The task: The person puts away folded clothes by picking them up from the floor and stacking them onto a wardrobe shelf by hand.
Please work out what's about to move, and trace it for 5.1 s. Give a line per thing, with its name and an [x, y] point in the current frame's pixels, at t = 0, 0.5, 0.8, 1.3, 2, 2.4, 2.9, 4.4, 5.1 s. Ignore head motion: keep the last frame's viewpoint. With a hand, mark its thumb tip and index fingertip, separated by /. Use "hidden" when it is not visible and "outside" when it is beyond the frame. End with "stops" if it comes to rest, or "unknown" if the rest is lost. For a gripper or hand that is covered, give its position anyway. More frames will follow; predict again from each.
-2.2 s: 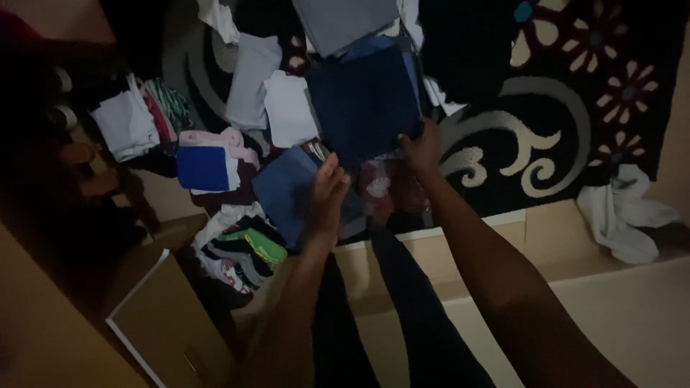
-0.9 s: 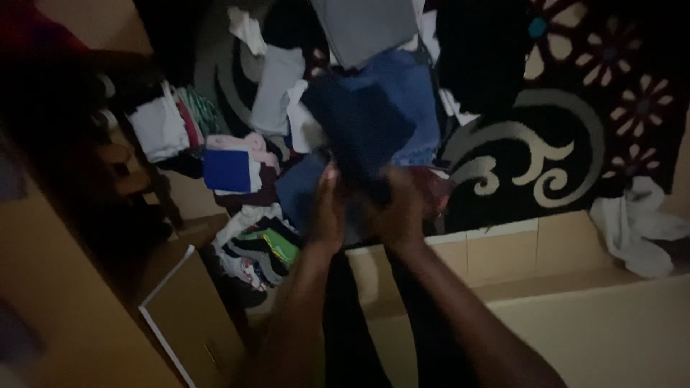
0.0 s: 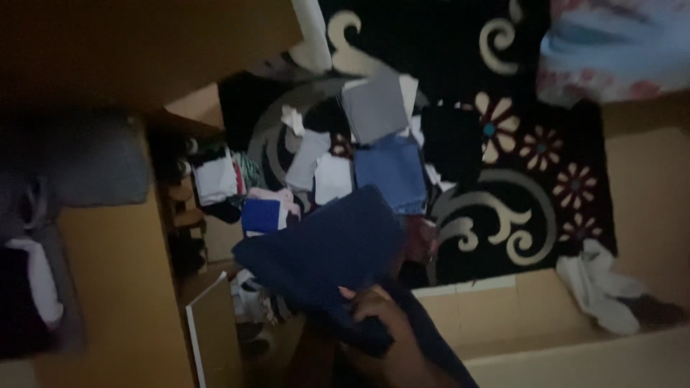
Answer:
folded navy trousers: [323, 257] [384, 218] [363, 218] [318, 224] [273, 221] [263, 229] [215, 241] [90, 162] [70, 158]
left hand: [306, 243]/[345, 225] [286, 247]/[326, 219] [295, 258]/[313, 225] [229, 279]/[262, 239] [152, 291]/[205, 253] [149, 303]/[195, 265] [97, 323]/[144, 279] [28, 210]/[66, 199] [92, 182]/[24, 188]
right hand: [345, 341]/[356, 316] [453, 232]/[451, 208] [422, 219]/[416, 201] [365, 227]/[354, 225] [306, 246]/[341, 213] [288, 229]/[326, 204] [203, 250]/[269, 216] [73, 149]/[85, 127] [67, 152]/[43, 123]

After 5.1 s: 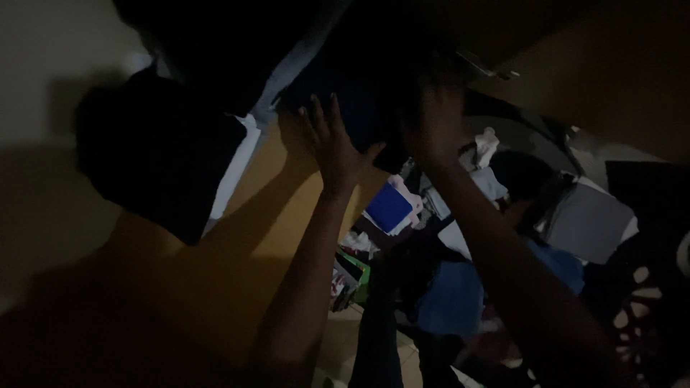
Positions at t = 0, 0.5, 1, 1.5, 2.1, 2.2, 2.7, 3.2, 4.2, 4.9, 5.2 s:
folded navy trousers: [361, 81] [363, 92] [352, 127] stops
folded light blue jeans: [555, 269] [555, 269] [555, 269] [555, 269] [555, 269] [555, 269] [555, 269] [555, 269] [542, 312] [549, 380] outside
left hand: [382, 140]/[332, 99] [390, 151]/[338, 98] [403, 210]/[383, 178] [503, 328]/[490, 296] outside/[540, 381] outside outside outside/[551, 380] outside/[540, 366] [550, 382]/outside outside
right hand: [402, 103]/[423, 64] [381, 119]/[399, 65] [427, 231]/[443, 201] [525, 348]/[532, 319] outside outside outside outside/[581, 385] [563, 364]/[561, 345] outside outside

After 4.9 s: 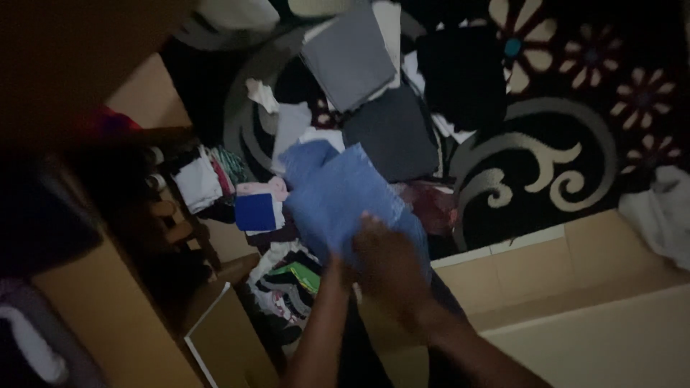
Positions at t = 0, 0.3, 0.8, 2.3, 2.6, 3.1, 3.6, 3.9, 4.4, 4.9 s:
folded light blue jeans: [343, 203] [322, 236] [297, 245] outside outside outside outside outside outside outside
left hand: [332, 207]/[362, 194] [320, 215]/[341, 207] [235, 279]/[264, 239] outside outside outside outside outside outside outside
right hand: [353, 263]/[360, 241] [345, 332]/[336, 307] outside/[316, 303] outside/[41, 219] outside/[34, 241] outside [21, 228]/[49, 177] [86, 169]/[81, 158] [11, 155]/[24, 151] outside/[3, 123]

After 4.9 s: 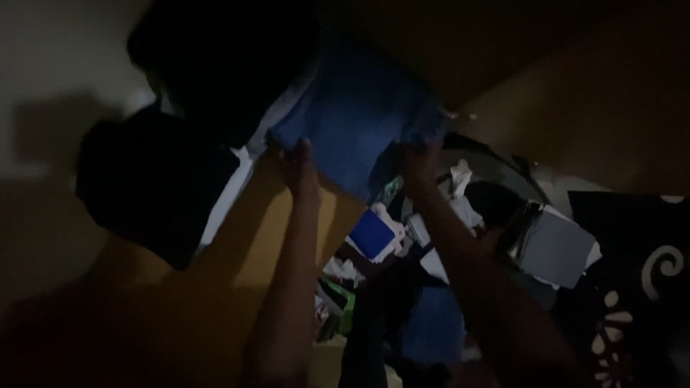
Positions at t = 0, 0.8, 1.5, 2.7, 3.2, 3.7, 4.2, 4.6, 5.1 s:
left hand: [305, 133]/[289, 137] [381, 185]/[335, 131] [419, 272]/[396, 236] outside outside outside outside outside outside
right hand: [409, 136]/[415, 129] [374, 180]/[409, 126] [442, 298]/[466, 266] outside outside outside outside outside outside

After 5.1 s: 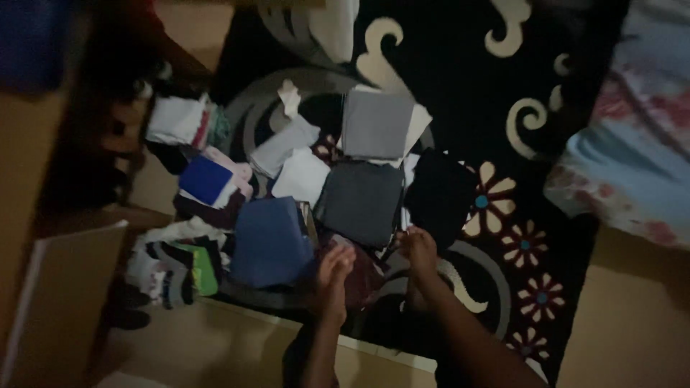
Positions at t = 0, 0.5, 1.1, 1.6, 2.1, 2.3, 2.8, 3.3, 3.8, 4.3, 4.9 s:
folded dark grey trousers: [361, 202] [366, 196] [370, 200] [388, 206] [340, 216] [272, 221] outside [74, 180] outside outside outside
left hand: [342, 261]/[342, 247] [352, 231]/[349, 221] [345, 229]/[344, 220] [331, 267]/[334, 256] [268, 266]/[283, 250] [232, 260]/[253, 239] [210, 239]/[228, 220] [138, 201]/[180, 174] outside/[41, 148] outside outside
right hand: [413, 231]/[407, 233] [388, 211]/[397, 210] [384, 210]/[383, 207] [399, 231]/[410, 225] [374, 264]/[396, 251] [315, 286]/[357, 230] outside/[6, 171] unknown

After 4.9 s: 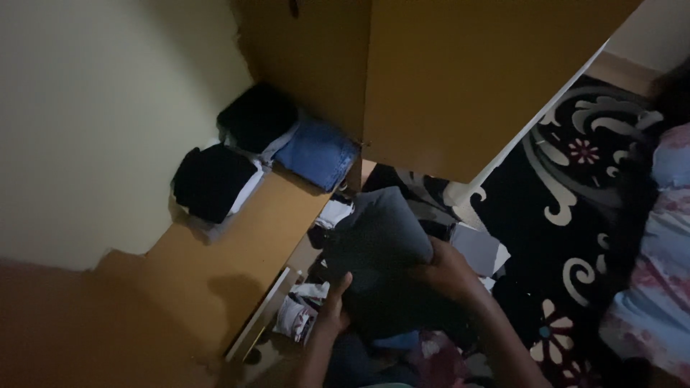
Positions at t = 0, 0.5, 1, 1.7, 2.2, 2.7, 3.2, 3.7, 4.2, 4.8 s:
folded dark grey trousers: [379, 259] [359, 253] [325, 211] [314, 150] [312, 149] [312, 151] [314, 167] stops
left hand: [348, 276]/[356, 267] [320, 266]/[339, 263] [286, 213]/[302, 213] [290, 163]/[291, 170] [301, 163]/[285, 174] [311, 168]/[288, 152] [336, 235]/[332, 228] [383, 276]/[383, 271] [437, 333]/[435, 327] [452, 359]/[450, 354]
right hand: [411, 266]/[411, 243] [399, 225]/[394, 227] [347, 200]/[363, 196] [341, 143]/[343, 145] [316, 155]/[340, 136] [320, 179]/[343, 157] [348, 246]/[362, 230] [396, 291]/[408, 281] [457, 349]/[467, 339] [485, 378]/[489, 371]

